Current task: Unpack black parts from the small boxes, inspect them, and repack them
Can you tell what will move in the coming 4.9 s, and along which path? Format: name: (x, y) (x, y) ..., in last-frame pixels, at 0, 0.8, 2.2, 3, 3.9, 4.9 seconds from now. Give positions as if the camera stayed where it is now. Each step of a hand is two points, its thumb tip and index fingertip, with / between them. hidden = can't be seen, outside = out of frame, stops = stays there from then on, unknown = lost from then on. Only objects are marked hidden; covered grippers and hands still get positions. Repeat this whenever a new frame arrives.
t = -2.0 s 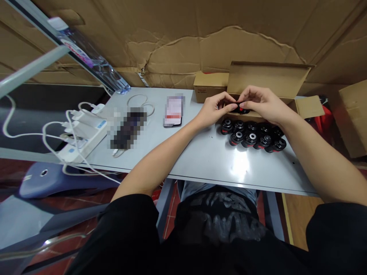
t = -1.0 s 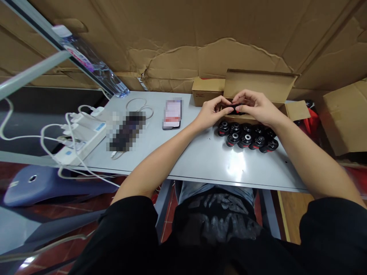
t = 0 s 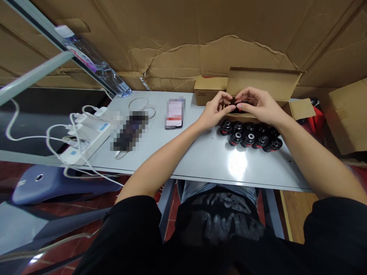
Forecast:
left hand: (237, 107)/(232, 101) (236, 107)/(232, 101) (235, 105)/(234, 104) (232, 104)/(232, 100) (227, 101)/(227, 94) (224, 97)/(224, 96)
right hand: (233, 112)/(236, 101) (234, 113)/(234, 101) (236, 109)/(237, 98) (236, 107)/(237, 99) (236, 109)/(231, 104) (224, 129)/(224, 126)

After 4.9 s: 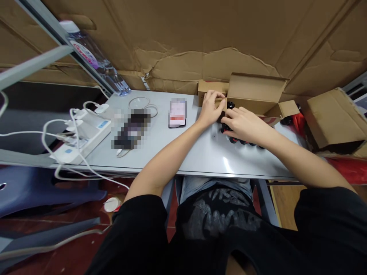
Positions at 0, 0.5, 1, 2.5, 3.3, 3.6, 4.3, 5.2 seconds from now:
black lamp socket with red switch: (225, 127) (219, 129) (239, 100) (236, 102) (235, 104) (236, 103) (239, 101) (241, 102)
left hand: (223, 100)/(223, 99) (217, 90)/(219, 96) (218, 94)/(219, 96) (228, 104)/(231, 95) (230, 106)/(232, 93) (231, 105)/(231, 91) (230, 105)/(229, 96) (174, 101)/(181, 103)
right hand: (225, 128)/(225, 125) (219, 131)/(217, 130) (235, 108)/(234, 98) (232, 112)/(236, 99) (230, 116)/(231, 97) (229, 115)/(232, 96) (233, 110)/(236, 94) (235, 111)/(234, 102)

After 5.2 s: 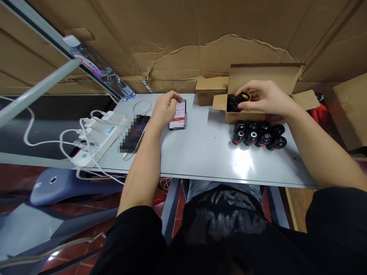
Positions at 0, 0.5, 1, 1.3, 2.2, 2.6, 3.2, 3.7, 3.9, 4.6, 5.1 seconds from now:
black lamp socket with red switch: (241, 99) (240, 100) (237, 104) (236, 106) (230, 109) stops
black lamp socket with red switch: (239, 136) (239, 136) (239, 136) (239, 136) (235, 137) (228, 141) (236, 111) (241, 98) (241, 98) (245, 93) (246, 91)
left hand: (174, 102)/(181, 104) (212, 116)/(219, 114) (216, 121)/(224, 112) (218, 124)/(227, 113) (218, 123)/(227, 114) (217, 122)/(225, 116) (215, 122)/(222, 119) (213, 120)/(220, 118) stops

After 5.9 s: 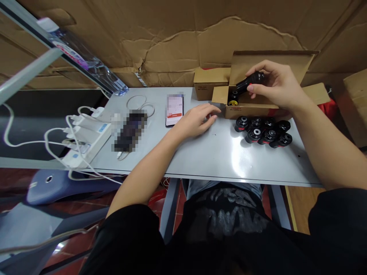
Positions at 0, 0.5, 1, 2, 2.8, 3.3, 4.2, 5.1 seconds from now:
black lamp socket with red switch: (249, 82) (252, 80) (251, 81) (247, 90) (247, 86) (246, 94) (239, 106) (239, 106)
black lamp socket with red switch: (242, 124) (242, 124) (242, 124) (242, 124) (242, 124) (242, 124) (242, 124) (242, 116)
left hand: (214, 117)/(220, 115) (214, 117)/(220, 114) (215, 117)/(221, 115) (219, 115)/(223, 117) (226, 98)/(222, 121) (222, 101)/(219, 123) (226, 96)/(220, 121) (226, 96)/(221, 121)
right hand: (244, 92)/(245, 79) (242, 95)/(246, 77) (242, 96)/(246, 76) (241, 103)/(243, 85) (240, 97)/(242, 86) (242, 104)/(240, 94) (243, 103)/(241, 106) (240, 115)/(230, 115)

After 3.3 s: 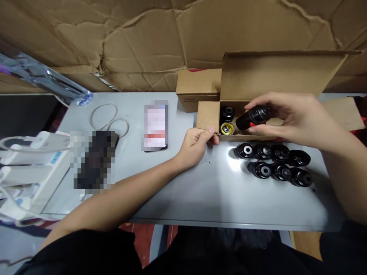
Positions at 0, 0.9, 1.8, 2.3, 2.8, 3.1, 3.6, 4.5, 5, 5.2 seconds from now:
black lamp socket with red switch: (253, 117) (243, 129) stops
black lamp socket with red switch: (244, 150) (244, 150) (248, 152) (264, 112) (264, 106) (264, 105) (263, 104) (264, 113) (259, 113) (257, 112)
right hand: (248, 131)/(245, 113) (250, 133)/(245, 132) (247, 157)/(232, 154) (253, 118)/(252, 109) (254, 119)/(255, 94) (256, 118)/(253, 94) (253, 120)/(251, 98) (252, 128)/(254, 103) (253, 123)/(248, 108) (253, 123)/(247, 107)

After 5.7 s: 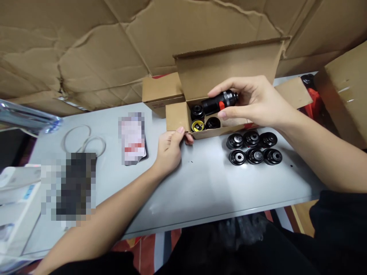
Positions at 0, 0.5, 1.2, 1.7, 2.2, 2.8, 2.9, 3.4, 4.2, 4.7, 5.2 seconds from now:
black lamp socket with red switch: (220, 102) (218, 101) (219, 102) (235, 106) (235, 106) (216, 101) (216, 101) (208, 111) (204, 110) stops
black lamp socket with red switch: (237, 157) (237, 157) (237, 157) (237, 157) (237, 157) (237, 157) (237, 157) (237, 157) (228, 159) (230, 101) (229, 98)
left hand: (186, 122)/(191, 144) (179, 118)/(177, 124) (184, 125)/(183, 107) (183, 126)/(182, 107) (182, 127)/(182, 108) (184, 123)/(182, 107) (184, 123)/(181, 106) (185, 123)/(183, 110) (183, 124)/(183, 110) (182, 126)/(182, 111) (176, 126)/(183, 115)
right hand: (212, 121)/(208, 99) (211, 115)/(212, 95) (214, 109)/(212, 100) (215, 126)/(220, 109) (217, 129)/(230, 105) (217, 104)/(214, 94) (217, 106)/(214, 97) (213, 113)/(217, 110) (238, 163)/(229, 177) (222, 123)/(214, 105) (219, 116)/(218, 94)

